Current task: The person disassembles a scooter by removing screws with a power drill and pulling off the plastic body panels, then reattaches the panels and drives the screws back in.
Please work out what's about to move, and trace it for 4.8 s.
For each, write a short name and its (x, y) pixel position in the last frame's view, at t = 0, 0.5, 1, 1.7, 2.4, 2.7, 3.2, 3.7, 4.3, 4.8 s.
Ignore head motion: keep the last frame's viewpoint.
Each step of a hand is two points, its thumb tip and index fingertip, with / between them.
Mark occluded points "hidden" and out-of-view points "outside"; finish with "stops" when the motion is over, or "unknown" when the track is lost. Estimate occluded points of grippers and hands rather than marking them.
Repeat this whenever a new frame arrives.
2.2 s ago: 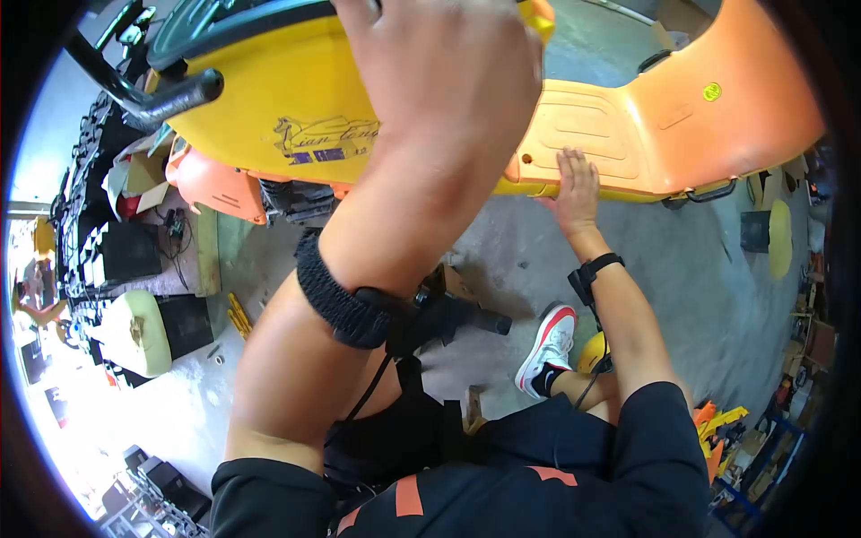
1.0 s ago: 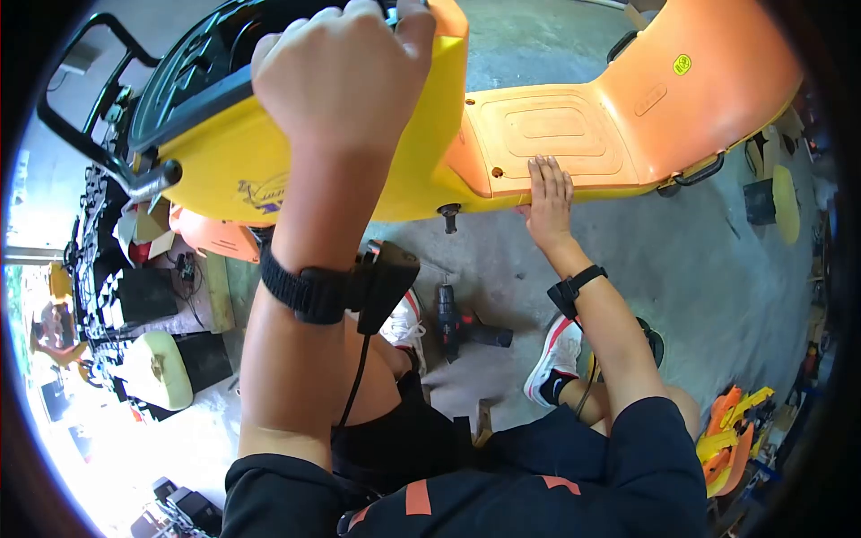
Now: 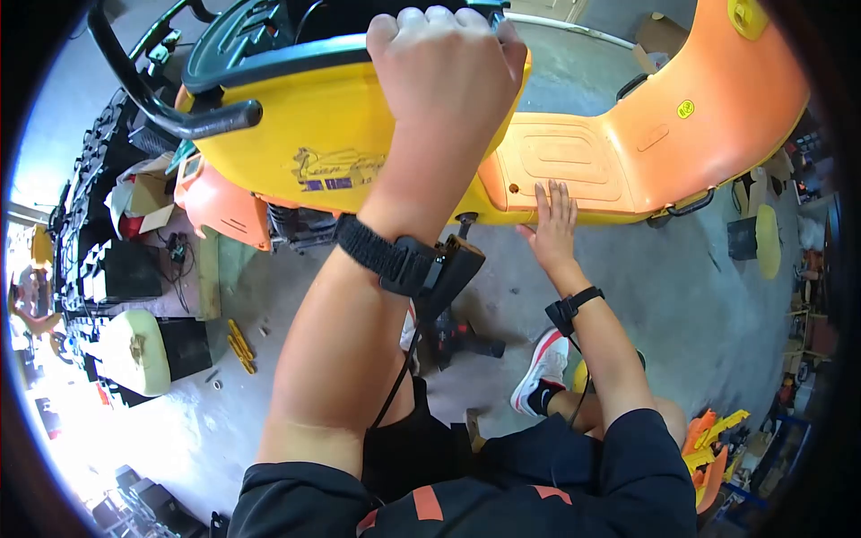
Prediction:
cordless power drill: (457, 340) (457, 340) (457, 340) (457, 340) (457, 340) (457, 340) (441, 342) (640, 310) (588, 206) (571, 198)
small screw: hidden hidden (540, 228) (512, 186) stops
right hand: (519, 227)/(538, 187) (504, 294)/(513, 283) (533, 234)/(533, 232) (513, 196)/(515, 189) (509, 231)/(518, 203) (462, 366)/(450, 333) (459, 347)/(457, 307) (601, 326)/(590, 289) (565, 197)/(559, 201) (549, 189)/(546, 196)

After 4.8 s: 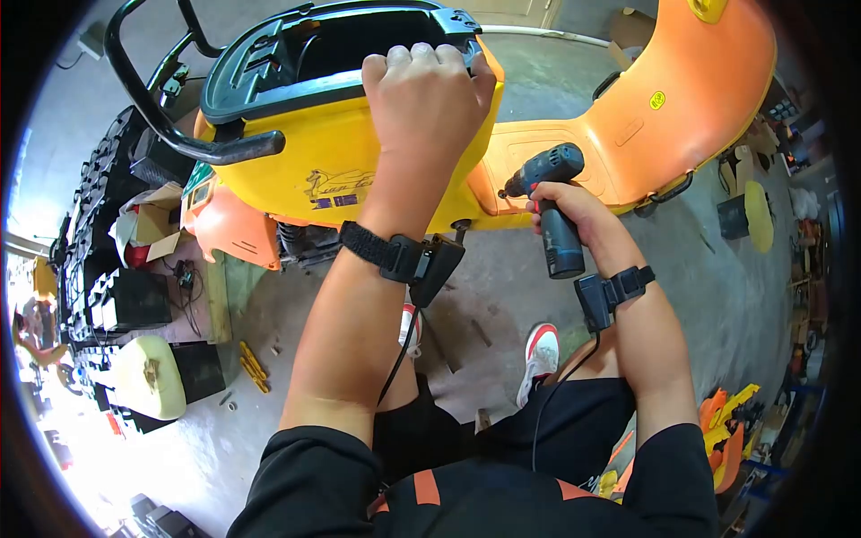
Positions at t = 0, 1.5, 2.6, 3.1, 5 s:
cordless power drill: (553, 196) (532, 176) (551, 194) (548, 194) (561, 223)
left hand: (476, 57)/(440, 76) (473, 51)/(444, 72) (476, 53)/(436, 66) (543, 71)/(534, 65) (571, 144)/(555, 128)
right hand: (533, 190)/(532, 197) (516, 178)/(517, 187) (526, 189)/(524, 193) (517, 182)/(517, 192) (534, 189)/(530, 192)

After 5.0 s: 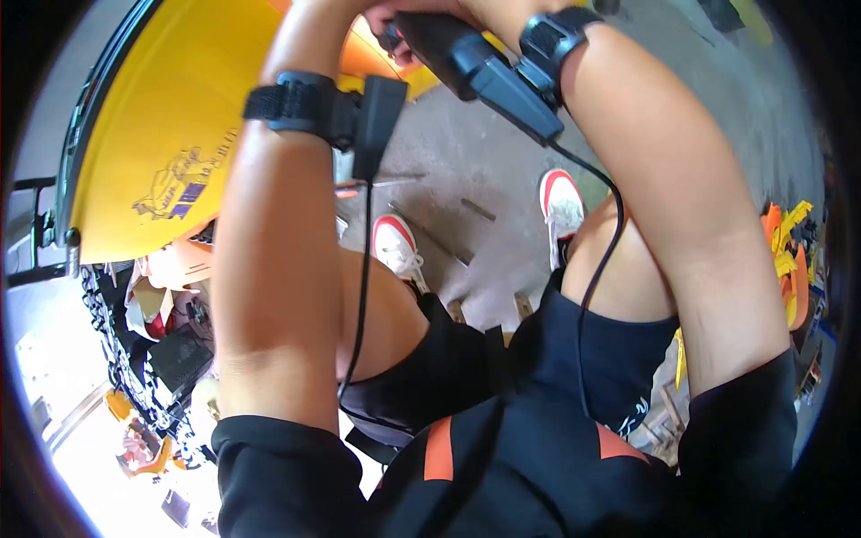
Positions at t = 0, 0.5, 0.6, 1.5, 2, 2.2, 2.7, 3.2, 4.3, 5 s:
cordless power drill: (433, 43) (444, 183) (460, 190) (463, 209) stops
left hand: outside outside/(148, 24) outside/(154, 20) (162, 5)/(162, 17) (145, 4)/(148, 23) outside/(159, 16) outside/(150, 13) outside/(148, 10) outside/(143, 14) outside/(149, 7)
right hand: (387, 25)/(394, 32) (466, 191)/(452, 163) (475, 197)/(457, 170) (379, 14)/outside outside outside (441, 8)/outside (443, 15)/(480, 54) outside/(551, 20) outside

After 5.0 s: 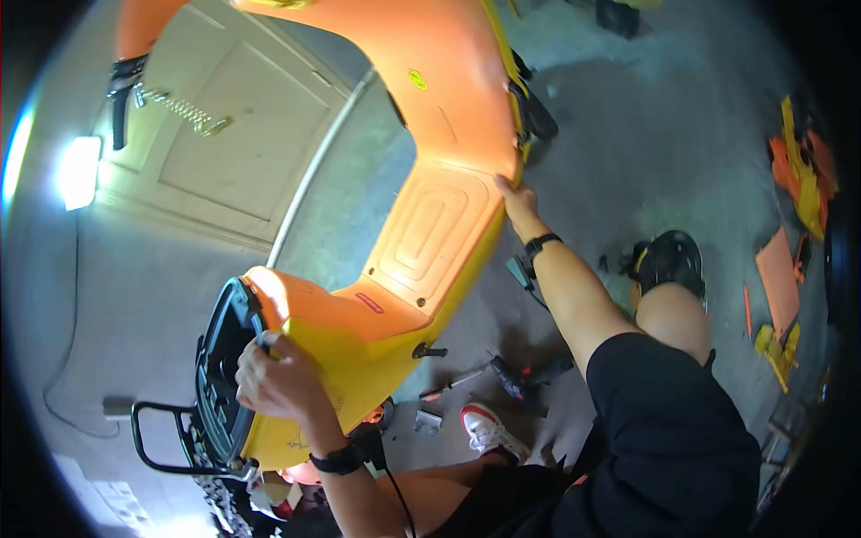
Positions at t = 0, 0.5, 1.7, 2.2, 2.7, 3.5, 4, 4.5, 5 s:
right hand: (496, 177)/(501, 178) (516, 167)/(515, 150) (490, 152)/(522, 115) (493, 152)/(515, 133) (476, 92)/(503, 63) (471, 89)/(501, 55) (487, 112)/(506, 83) (509, 190)/(524, 153) (492, 173)/(518, 144)

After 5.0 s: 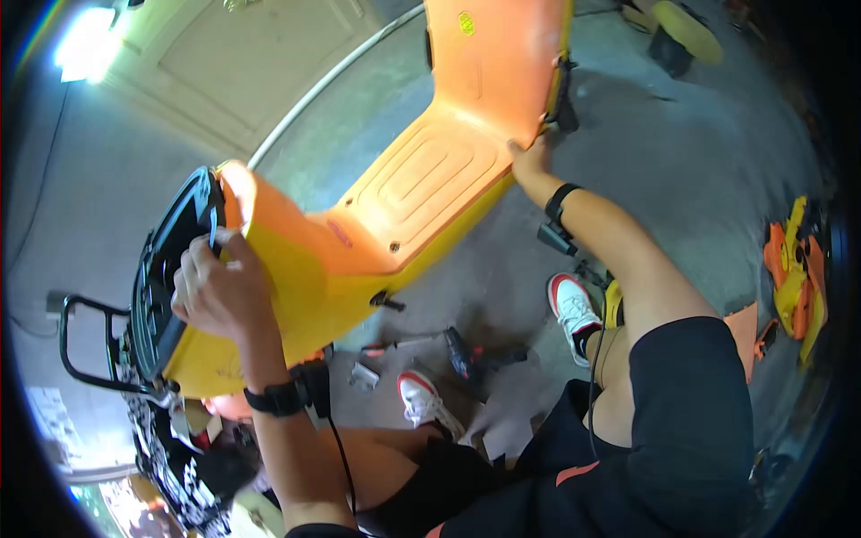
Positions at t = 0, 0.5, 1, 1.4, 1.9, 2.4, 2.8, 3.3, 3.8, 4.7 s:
left hand: (215, 231)/(206, 243) (217, 231)/(213, 249) (220, 236)/(222, 253) (277, 213)/(254, 191) (265, 203)/(251, 186) (155, 372)/(137, 363) (203, 376)/(163, 367) (205, 378)/(164, 376) (199, 382)/(164, 380) (187, 395)/(174, 401)
right hand: (507, 141)/(541, 122) (474, 193)/(503, 174) (339, 217)/(331, 175) (158, 283)/(170, 273) (173, 266)/(195, 264) (185, 263)/(218, 240) (173, 267)/(214, 243) (176, 248)/(206, 240) (175, 254)/(205, 243) (170, 287)/(201, 282)

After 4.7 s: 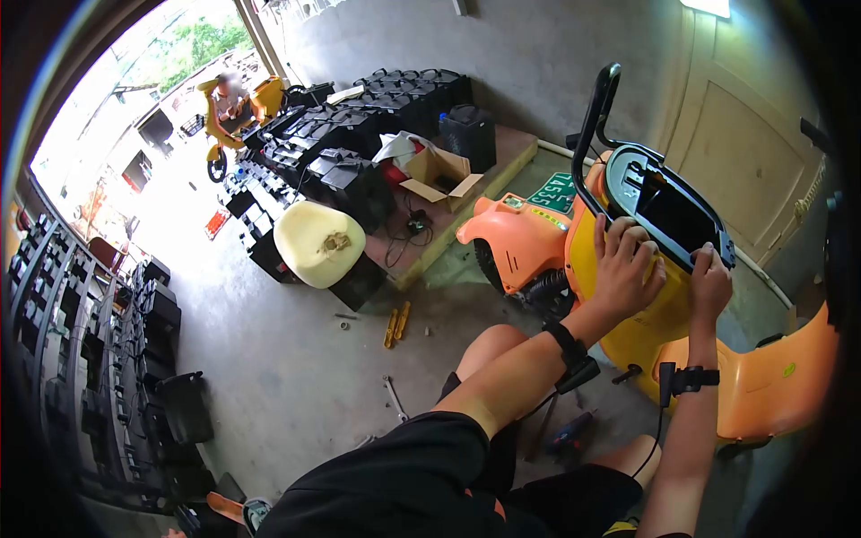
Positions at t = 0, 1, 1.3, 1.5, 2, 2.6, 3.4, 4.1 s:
left hand: (657, 262)/(653, 248) (661, 270)/(657, 271) (680, 262)/(675, 263) (688, 269)/(674, 274) (683, 279)/(664, 284) (674, 273)/(653, 280) (642, 250)/(619, 254) (642, 250)/(622, 255)
right hand: (709, 244)/(697, 258) (702, 272)/(692, 280) (702, 277)/(694, 288) (702, 279)/(695, 291) (699, 277)/(692, 291) (690, 273)/(684, 286) (697, 333)/(704, 314) unknown

